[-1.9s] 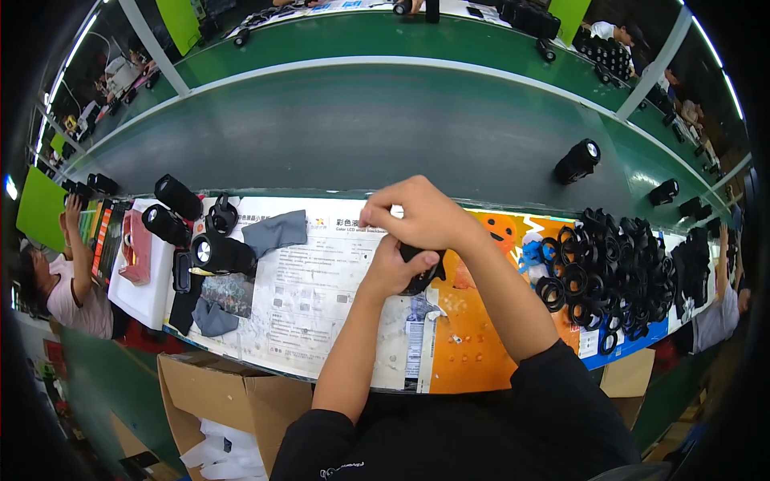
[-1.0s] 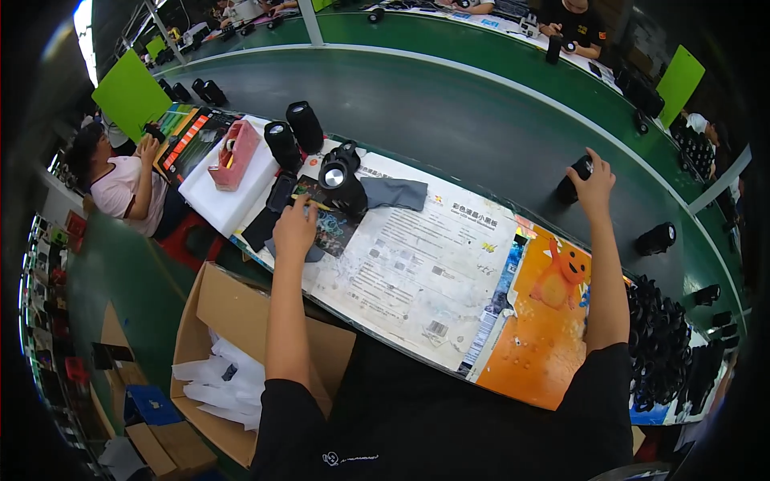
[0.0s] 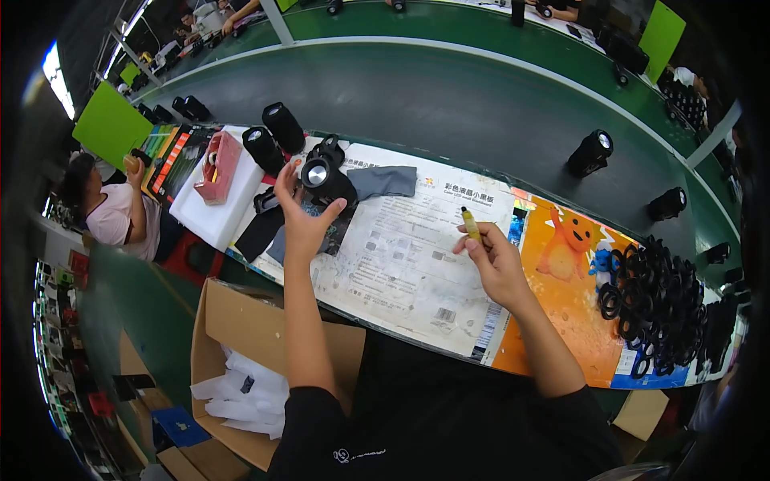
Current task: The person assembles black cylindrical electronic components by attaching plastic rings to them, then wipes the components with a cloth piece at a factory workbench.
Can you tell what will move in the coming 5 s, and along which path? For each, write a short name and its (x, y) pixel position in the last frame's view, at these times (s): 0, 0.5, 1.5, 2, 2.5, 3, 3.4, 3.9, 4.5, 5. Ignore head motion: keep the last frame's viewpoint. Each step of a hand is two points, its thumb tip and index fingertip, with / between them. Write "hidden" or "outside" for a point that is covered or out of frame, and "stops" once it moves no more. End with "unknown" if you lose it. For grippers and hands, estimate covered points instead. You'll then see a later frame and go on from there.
black cylindrical speaker: (327, 184) (467, 209) (513, 237) (515, 238) (523, 236) (520, 240) (520, 239) (518, 241) (511, 240) (510, 238)
yellow utility knife: (470, 225) (533, 220) (539, 236) (537, 241) (544, 238) stops
left hand: (342, 199)/(298, 168) (490, 211)/(469, 183) (521, 218)/(513, 197) (527, 231)/(515, 197) (534, 235)/(521, 195) (533, 239)/(521, 199) (532, 243)/(520, 200) (529, 247)/(518, 203) (525, 257)/(519, 207) (523, 260)/(513, 206)
right hand: (467, 240)/(459, 232) (529, 224)/(516, 220) (535, 237)/(524, 254) (531, 246)/(523, 254) (540, 240)/(529, 252) (538, 247)/(531, 253) (535, 246)/(524, 260) (537, 247)/(526, 262) (536, 248)/(529, 262) (541, 240)/(526, 259)

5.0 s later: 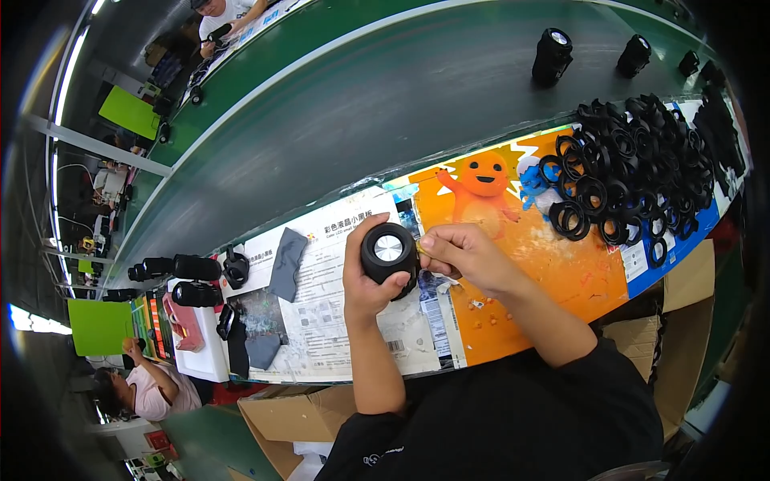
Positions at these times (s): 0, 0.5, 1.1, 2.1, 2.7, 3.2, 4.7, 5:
black cylindrical speaker: (389, 257) (386, 266) (380, 270) (374, 281) (381, 277) (355, 248) (362, 258) (369, 249)
yellow utility knife: (420, 247) (420, 261) (413, 265) (406, 266) (422, 232) (433, 206) (266, 304) (266, 304)
left hand: (412, 274)/(379, 217) (401, 286)/(384, 222) (387, 287)/(379, 230) (379, 302)/(381, 241) (381, 292)/(391, 232) (309, 244)/(328, 202) (360, 257)/(366, 214) (366, 245)/(361, 212)
right hand: (424, 235)/(424, 262) (419, 253)/(423, 280) (412, 255)/(415, 283) (410, 265)/(422, 264) (416, 247)/(426, 255) (434, 216)/(420, 195) (418, 212)/(410, 190) (384, 284)/(388, 226)

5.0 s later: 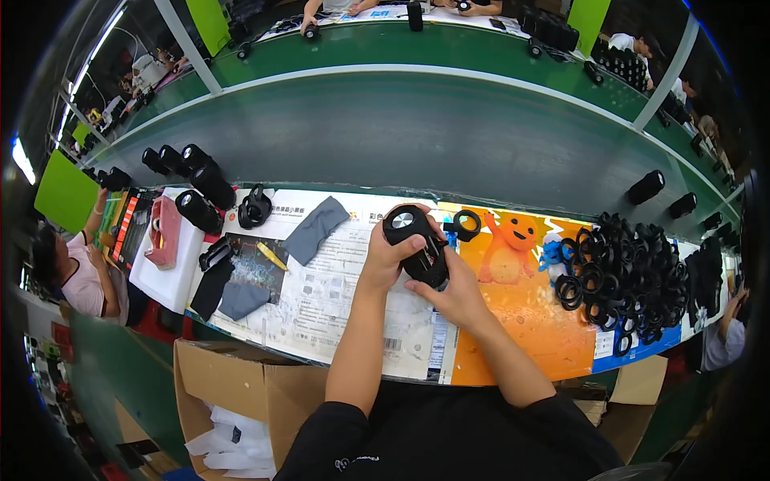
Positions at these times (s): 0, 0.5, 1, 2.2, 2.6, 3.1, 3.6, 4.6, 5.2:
black cylindrical speaker: (416, 245) (420, 247) (424, 248) (417, 253) (404, 252) (413, 251) (419, 250) (418, 247) (435, 253)
black plastic ring: (467, 224) (467, 224) (467, 224) (467, 224) (467, 224) (467, 224) (467, 224) (469, 224) (440, 215)
left hand: (426, 239)/(426, 212) (395, 236)/(414, 194) (422, 244)/(430, 222) (424, 251)/(426, 222) (405, 241)/(408, 210) (408, 252)/(419, 213) (417, 242)/(430, 218) (411, 225)/(424, 212) (448, 247)/(441, 221)
right hand: (411, 282)/(433, 235) (413, 287)/(436, 246) (420, 289)/(427, 263) (413, 290)/(428, 247) (405, 289)/(425, 246) (408, 294)/(423, 257) (410, 286)/(432, 246) (466, 236)/(470, 227) (456, 214)/(450, 214)

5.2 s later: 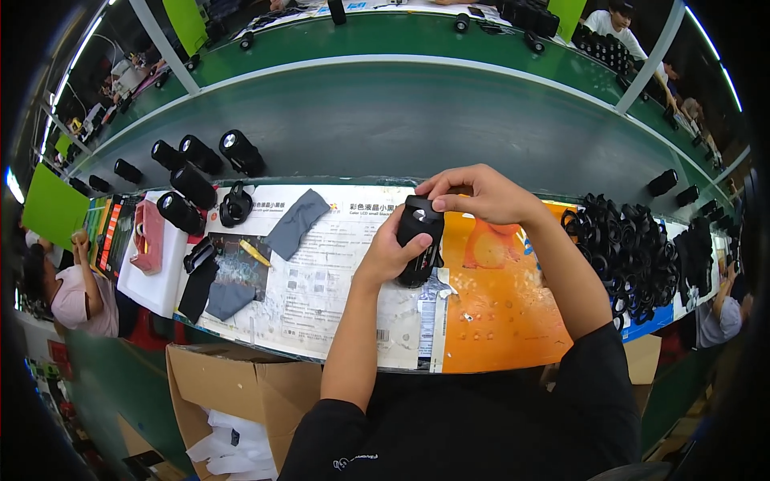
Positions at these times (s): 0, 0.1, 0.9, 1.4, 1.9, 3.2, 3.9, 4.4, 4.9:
black cylindrical speaker: (417, 242) (419, 241) (422, 244) (423, 245) (422, 245) (393, 219) (413, 232) (417, 235) (422, 222)
left hand: (430, 234)/(423, 209) (431, 234)/(423, 208) (432, 233)/(427, 206) (435, 240)/(425, 200) (438, 237)/(428, 206) (348, 196)/(393, 186) (401, 232)/(400, 206) (408, 239)/(402, 217) (403, 213)/(391, 182)
right hand: (436, 200)/(431, 201) (436, 207)/(433, 205) (445, 226)/(411, 210) (447, 226)/(411, 218) (441, 229)/(415, 217) (418, 238)/(420, 214) (442, 221)/(435, 220) (454, 214)/(441, 221) (457, 220)/(451, 222)

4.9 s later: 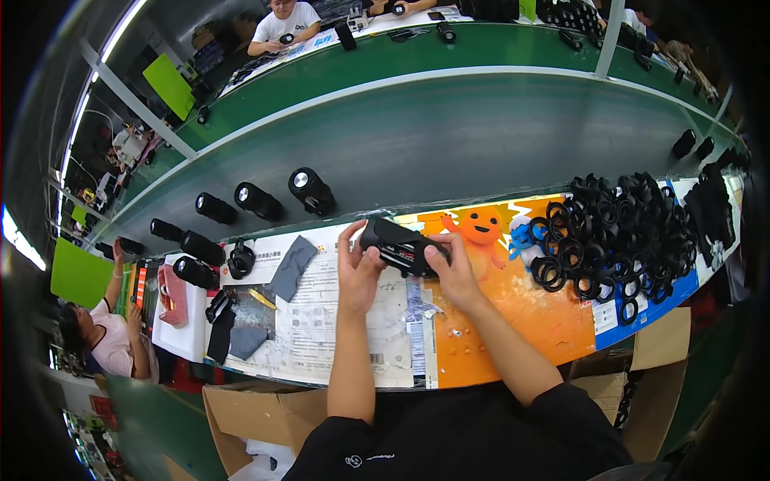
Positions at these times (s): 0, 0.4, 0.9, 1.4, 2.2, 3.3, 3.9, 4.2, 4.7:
black cylindrical speaker: (403, 248) (407, 264) (420, 258) (405, 256) (461, 140) (393, 173) stops
black cylindrical speaker: (312, 191) (312, 191) (312, 191) (312, 191) (357, 181) (164, 334) (154, 318) stops
left hand: (374, 246)/(363, 218) (390, 243)/(401, 230) (442, 285)/(415, 227) (433, 261)/(400, 231) (379, 198)/(361, 165) (157, 327)/(148, 340) (156, 310)/(147, 315) (157, 315)/(148, 316) (197, 338)/(192, 338)
right hand: (432, 242)/(431, 243) (428, 250)/(440, 245) (434, 250)/(431, 221) (430, 243)/(428, 216) (458, 140)/(466, 108) outside outside (344, 444)/(344, 434) (331, 179)/(332, 145)

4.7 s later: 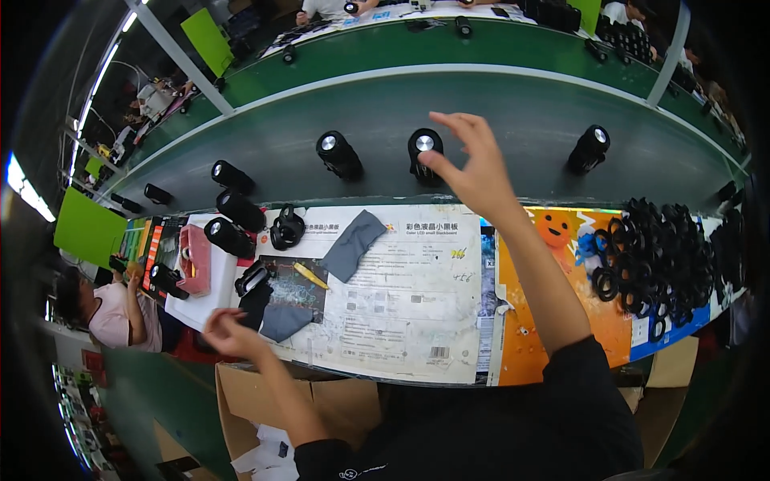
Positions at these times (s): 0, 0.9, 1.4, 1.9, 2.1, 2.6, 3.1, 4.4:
black cylindrical speaker: (426, 155) (496, 230) (481, 240) (494, 247) (494, 248) (501, 248) (499, 246) (506, 255)
left hand: (221, 311)/(216, 311) (462, 208)/(478, 190) (461, 219)/(456, 202) (477, 244)/(482, 213) (482, 246)/(486, 217) (488, 242)/(490, 217) (457, 221)/(466, 204) (494, 227)/(494, 213)
right hand: (431, 153)/(437, 117) (494, 258)/(499, 221) (474, 280)/(492, 233) (477, 289)/(495, 240) (476, 290)/(493, 242) (476, 284)/(494, 239) (483, 279)/(486, 245) (560, 235)/(558, 231)

